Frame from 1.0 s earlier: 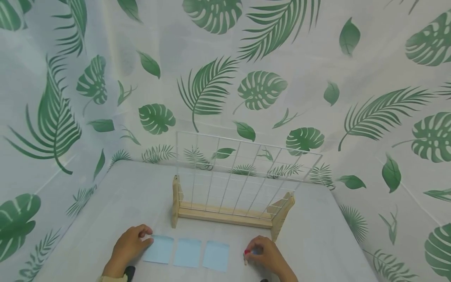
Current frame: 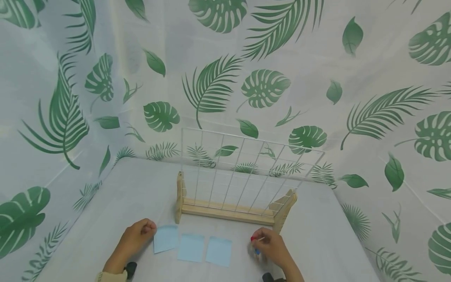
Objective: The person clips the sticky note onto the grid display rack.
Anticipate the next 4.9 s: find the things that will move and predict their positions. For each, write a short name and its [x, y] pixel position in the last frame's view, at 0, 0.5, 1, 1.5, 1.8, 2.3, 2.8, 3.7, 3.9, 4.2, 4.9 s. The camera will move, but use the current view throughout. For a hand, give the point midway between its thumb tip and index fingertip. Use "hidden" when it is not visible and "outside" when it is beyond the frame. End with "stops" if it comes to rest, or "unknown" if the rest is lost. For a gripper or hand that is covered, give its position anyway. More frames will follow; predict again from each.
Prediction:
light blue sticky note: [166, 238] [164, 234] [164, 231] [166, 231] [167, 227] [169, 224] [173, 223] [175, 218] [176, 216] [179, 213] [183, 212]
wooden clip with red heart: [252, 241] [252, 234] [251, 231] [249, 226] [248, 225] [245, 221] [242, 219] [241, 213] [241, 211] [241, 208] [238, 203]
left hand: [163, 229] [163, 223] [163, 219] [165, 219] [167, 215] [169, 211] [173, 209] [175, 204] [176, 203] [177, 201] [182, 198]
right hand: [259, 241] [259, 232] [258, 228] [256, 223] [254, 221] [251, 217] [249, 216] [248, 210] [248, 209] [248, 207] [246, 200]

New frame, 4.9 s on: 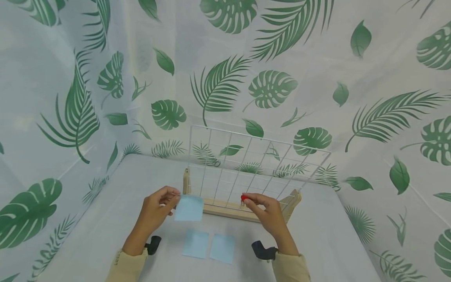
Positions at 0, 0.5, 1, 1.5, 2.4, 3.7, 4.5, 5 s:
light blue sticky note: [190, 208] [194, 204] [196, 201] [200, 198] [205, 192] [213, 182] [213, 174] [213, 171]
wooden clip with red heart: [243, 201] [242, 197] [241, 196] [240, 193] [237, 186] [234, 181] [233, 173] [232, 169]
left hand: [188, 195] [193, 192] [195, 187] [199, 183] [204, 177] [211, 168] [211, 161] [210, 159]
right hand: [251, 199] [251, 195] [249, 194] [249, 192] [246, 184] [243, 177] [242, 171] [241, 167]

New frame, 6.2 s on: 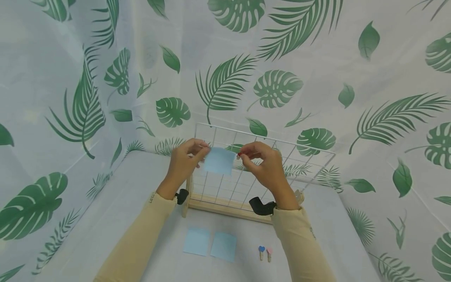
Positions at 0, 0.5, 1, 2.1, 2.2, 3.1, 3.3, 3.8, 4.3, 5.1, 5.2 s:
wooden clip with red heart: [238, 157] [235, 150] [231, 146] [226, 139] stops
left hand: [217, 148] [218, 145] [217, 145] [218, 144] [217, 145] [213, 151] [211, 155] [209, 165] [207, 173] [211, 189] [212, 191]
right hand: [249, 154] [247, 150] [244, 144] [242, 138] [242, 138] [241, 153] [243, 157] [248, 166] [252, 174] [265, 190] [266, 194]

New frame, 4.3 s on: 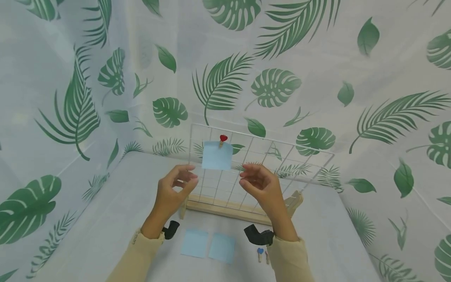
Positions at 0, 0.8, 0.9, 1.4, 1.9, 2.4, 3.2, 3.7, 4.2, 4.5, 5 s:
left hand: [204, 174] [208, 190] [209, 193] [210, 198] [210, 203] [209, 208] [209, 213] [207, 215] [208, 218] [206, 219] [204, 220]
right hand: [250, 175] [262, 192] [264, 195] [267, 204] [269, 210] [271, 214] [272, 219] [270, 222] [270, 227] [271, 230] [271, 235]

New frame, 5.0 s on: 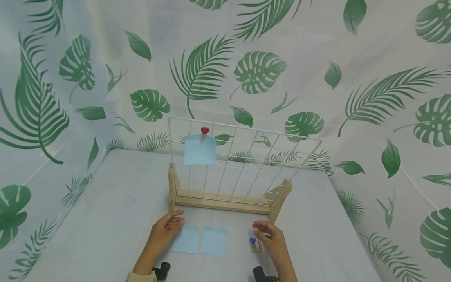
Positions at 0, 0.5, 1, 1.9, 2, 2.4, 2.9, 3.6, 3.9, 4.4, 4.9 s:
wooden clip with blue heart: [252, 244] [252, 244] [252, 244] [252, 244] [252, 243] [252, 243] [255, 235] [256, 229] [257, 226] [255, 225] [255, 223]
left hand: [193, 216] [188, 218] [186, 224] [184, 227] [184, 227] [182, 227] [181, 225] [183, 225] [184, 225] [186, 223] [190, 221]
right hand: [261, 225] [262, 232] [261, 235] [260, 240] [260, 239] [261, 239] [262, 230] [263, 225] [263, 223] [261, 222] [261, 219]

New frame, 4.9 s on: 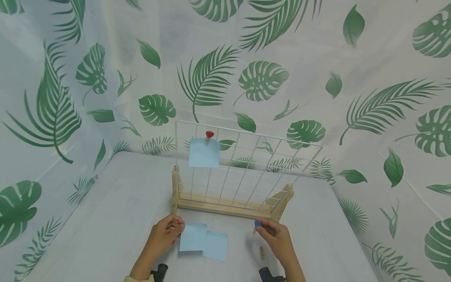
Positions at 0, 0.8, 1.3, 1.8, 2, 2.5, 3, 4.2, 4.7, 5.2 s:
light blue sticky note: [193, 237] [199, 233] [201, 229] [202, 225] [202, 223] [205, 220] [209, 216] [216, 207] [220, 203] [223, 201]
wooden clip with blue heart: [256, 226] [255, 219] [256, 216] [257, 213] [257, 213] [257, 211] [258, 207] [259, 202] stops
left hand: [192, 223] [197, 218] [199, 215] [200, 211] [200, 210] [203, 206] [208, 201] [214, 193] [217, 189] [221, 187]
right hand: [262, 223] [261, 216] [262, 212] [264, 207] [264, 207] [264, 207] [265, 204] [267, 200] stops

